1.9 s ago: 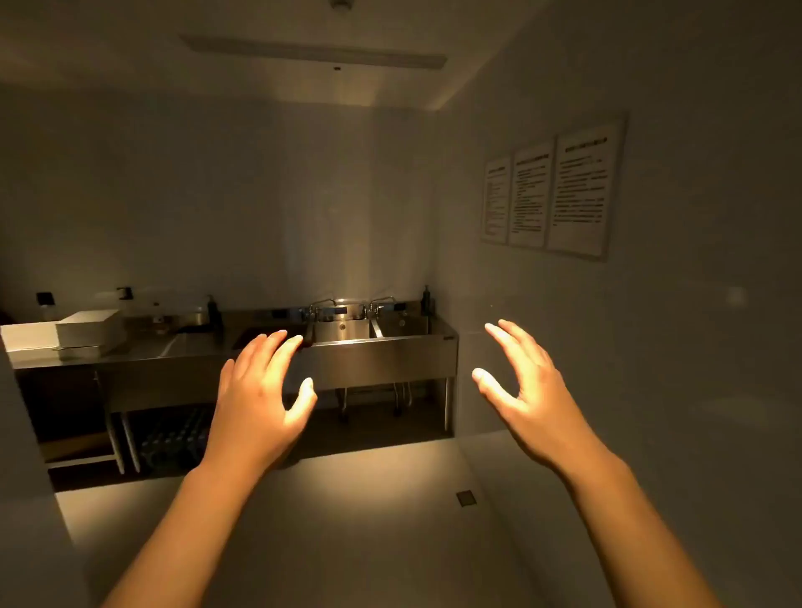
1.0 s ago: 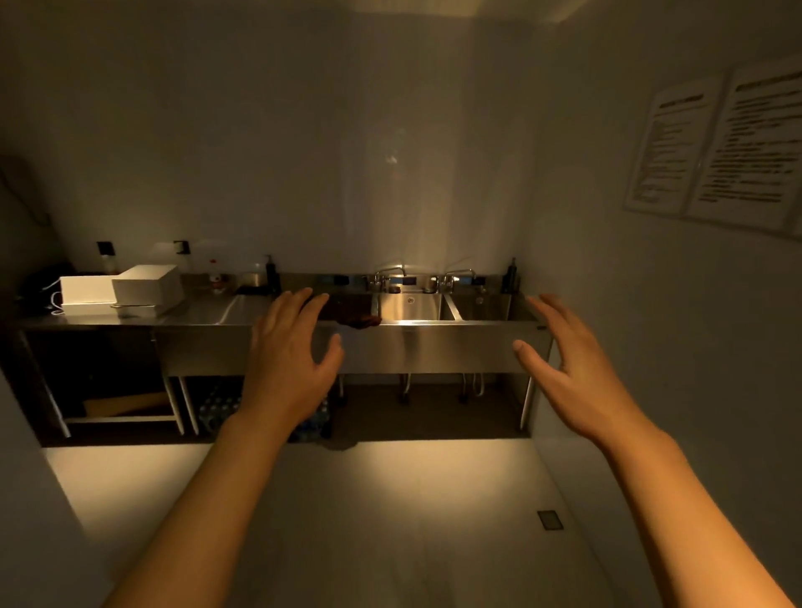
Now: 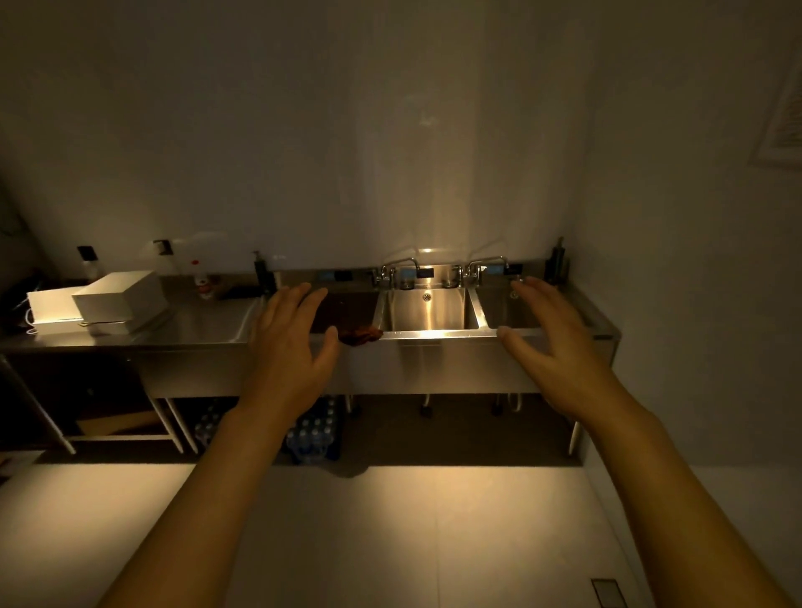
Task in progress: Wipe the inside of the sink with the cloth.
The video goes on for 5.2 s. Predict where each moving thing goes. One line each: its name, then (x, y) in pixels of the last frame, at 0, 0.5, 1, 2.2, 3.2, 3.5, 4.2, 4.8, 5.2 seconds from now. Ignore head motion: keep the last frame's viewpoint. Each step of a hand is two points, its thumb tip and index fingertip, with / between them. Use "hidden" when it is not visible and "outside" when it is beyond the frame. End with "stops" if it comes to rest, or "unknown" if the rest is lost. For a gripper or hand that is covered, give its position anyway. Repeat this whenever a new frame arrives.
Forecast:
dark red cloth: (360, 335) (360, 335) (360, 335) (360, 335) (360, 335) (352, 337) (308, 343) (371, 344) (368, 313)
left hand: (331, 327)/(320, 290) (334, 273)/(329, 254) (300, 240)/(299, 227) (316, 241)/(312, 233) (308, 313)/(308, 310) (300, 332)/(299, 333) (285, 343)/(284, 336) (346, 337)/(350, 332) (355, 324)/(358, 317)
right hand: (504, 328)/(517, 278) (449, 267)/(461, 234) (383, 234)/(393, 208) (365, 225)/(370, 215) (341, 313)/(351, 310) (338, 328)/(348, 322) (295, 341)/(296, 334) (363, 342)/(358, 333) (368, 309)/(369, 301)

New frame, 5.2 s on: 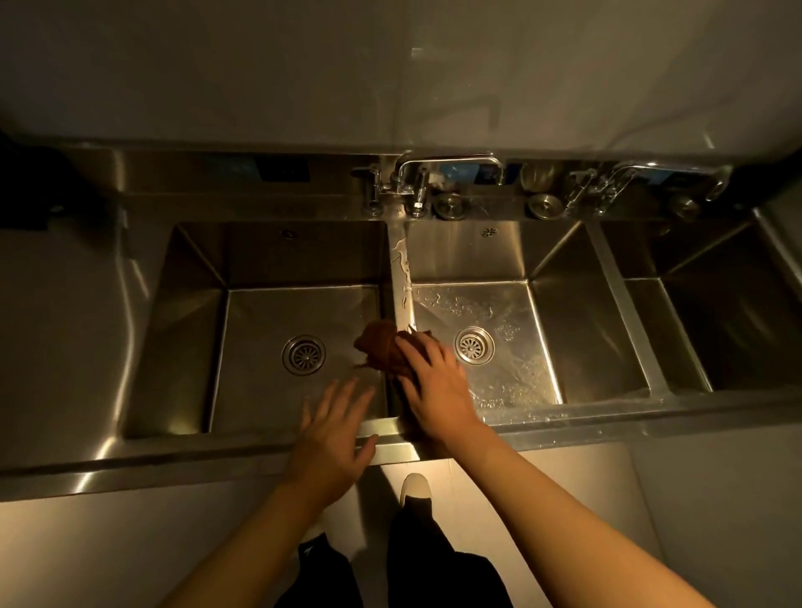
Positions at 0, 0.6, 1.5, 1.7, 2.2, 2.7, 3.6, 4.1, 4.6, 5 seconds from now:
dark red cloth: (388, 349) (397, 333) (386, 251) (389, 284) (404, 380) (379, 382) (218, 350) (180, 320) (203, 381) (177, 358)
left hand: (375, 438)/(371, 391) (404, 434)/(413, 390) (396, 371)/(408, 331) (400, 404)/(412, 372) (356, 464)/(371, 421) (311, 449)/(318, 411) (151, 346)/(141, 317) (144, 346)/(139, 314) stops
right hand: (403, 376)/(400, 339) (391, 341)/(389, 314) (384, 257)/(387, 232) (389, 296)/(390, 270) (397, 405)/(391, 371) (361, 412)/(356, 368) (220, 329)/(222, 317) (171, 299)/(188, 287) (198, 353)/(208, 344) (174, 325)/(184, 313)

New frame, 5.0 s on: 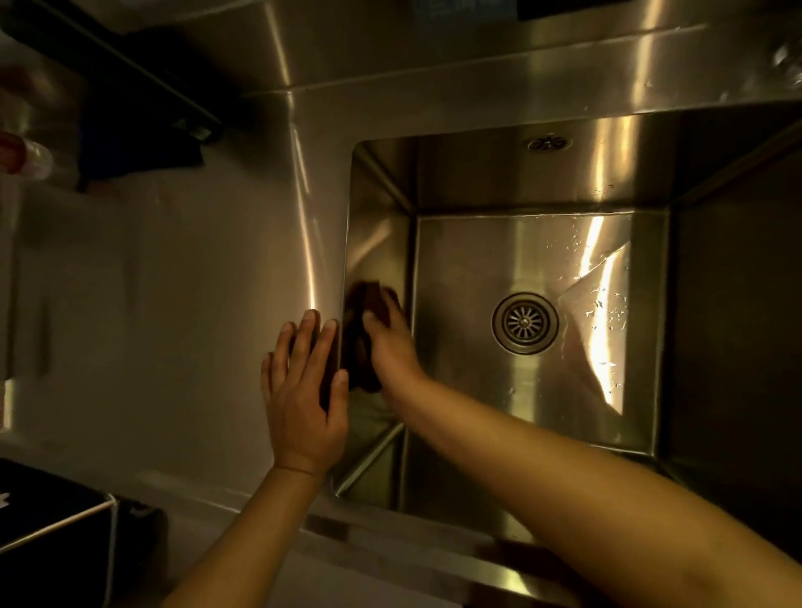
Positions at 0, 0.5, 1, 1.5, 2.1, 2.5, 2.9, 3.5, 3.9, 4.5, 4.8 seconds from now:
dark red cloth: (368, 326) (401, 258) (409, 391) (399, 471) (580, 467) (453, 471) (488, 447) (601, 480) (722, 456) (712, 333) (706, 275)
left hand: (339, 367)/(325, 320) (340, 369)/(324, 319) (340, 372)/(325, 323) (340, 379)/(327, 327) (430, 506)/(435, 474) (421, 485)/(418, 469) (426, 474)/(424, 462) (448, 472)/(438, 471) (583, 518)/(550, 502) (670, 530)/(611, 510) (667, 523)/(608, 512)
right hand: (368, 313)/(376, 286) (396, 250)/(403, 232) (404, 394)/(395, 369) (395, 489)/(387, 457) (576, 479)/(563, 458) (447, 477)/(436, 459) (480, 453)/(466, 440) (599, 491)/(588, 475) (667, 493)/(643, 457) (699, 372)/(688, 339) (717, 326)/(709, 276)

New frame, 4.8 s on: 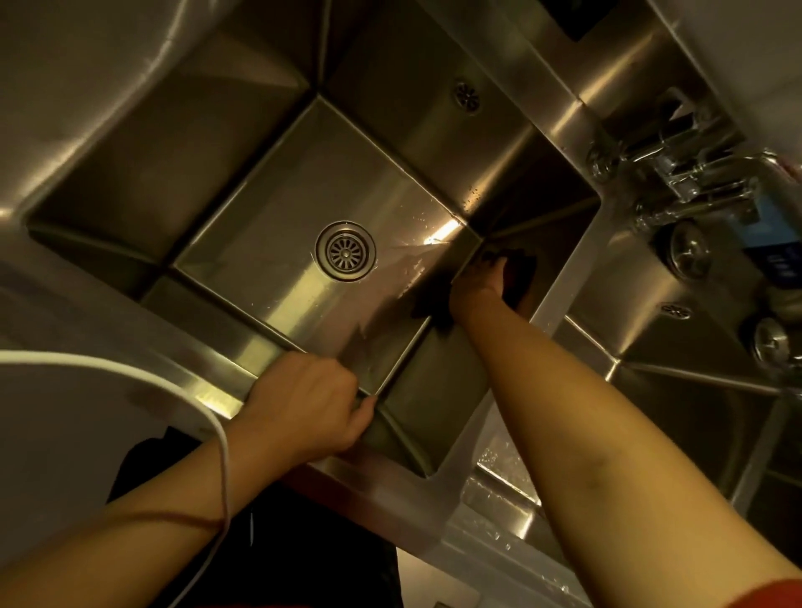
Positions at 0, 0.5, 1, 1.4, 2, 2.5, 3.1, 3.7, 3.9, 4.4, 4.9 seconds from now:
dark red cloth: (482, 278) (442, 374) (497, 278) (477, 310) (478, 302) (383, 105) (419, 88) (462, 158) (411, 127) (346, 148) (244, 261)
left hand: (378, 395)/(334, 390) (380, 392)/(346, 388) (376, 394)/(336, 389) (378, 393)/(337, 395) (366, 372)/(331, 374) (280, 105)/(301, 25) (222, 75)/outside (217, 78)/outside (217, 74)/outside stops
right hand: (469, 313)/(482, 282) (413, 411)/(413, 382) (480, 313)/(492, 287) (442, 352)/(453, 326) (460, 323)/(471, 297) (375, 141)/(362, 117) (428, 150)/(396, 121) (459, 200)/(435, 174) (395, 164)/(379, 139) (334, 172)/(335, 125) (236, 306)/(206, 268)

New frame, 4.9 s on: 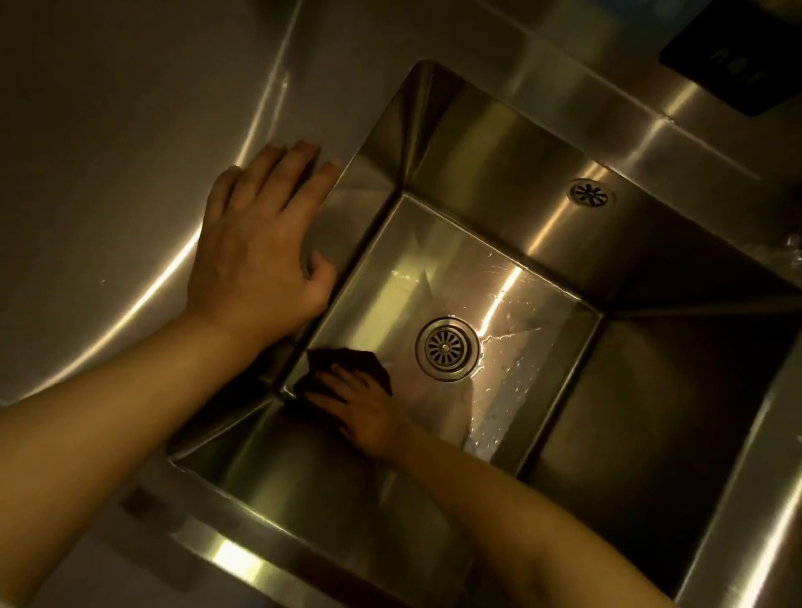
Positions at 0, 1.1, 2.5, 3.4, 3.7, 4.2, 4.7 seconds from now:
dark red cloth: (346, 376) (429, 409) (365, 352) (450, 396) (361, 361) (423, 289) (509, 383)
left hand: (321, 251)/(326, 157) (341, 284)/(364, 206) (333, 268)/(346, 180) (334, 268)/(344, 180) (337, 271)/(346, 188) (335, 273)/(345, 197) (335, 273)/(344, 199)
right hand: (342, 426)/(312, 392) (410, 453)/(398, 404) (359, 383)/(336, 346) (425, 428)/(422, 380) (355, 391)/(329, 360) (412, 305)/(405, 272) (484, 417)/(488, 369)

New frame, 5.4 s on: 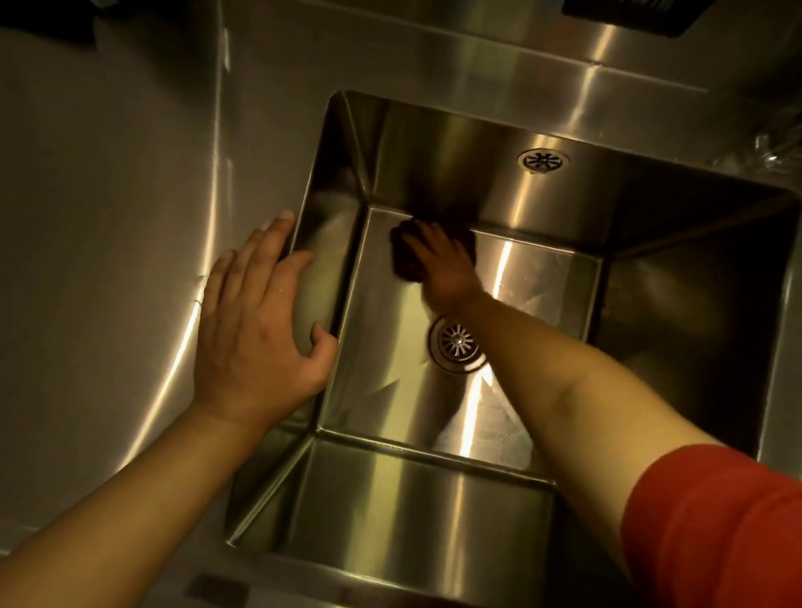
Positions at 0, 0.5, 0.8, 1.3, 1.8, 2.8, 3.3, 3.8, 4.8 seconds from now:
dark red cloth: (431, 249) (533, 343) (449, 421) (507, 407) (667, 500) outside outside outside outside
left hand: (322, 323)/(309, 254) (325, 327)/(311, 253) (327, 331)/(315, 257) (330, 351)/(318, 271) (460, 519)/(443, 410) outside outside outside outside
right hand: (431, 277)/(411, 232) (520, 374)/(506, 330) (430, 445)/(414, 429) (525, 444)/(509, 387) (674, 554)/(673, 463) outside outside outside outside

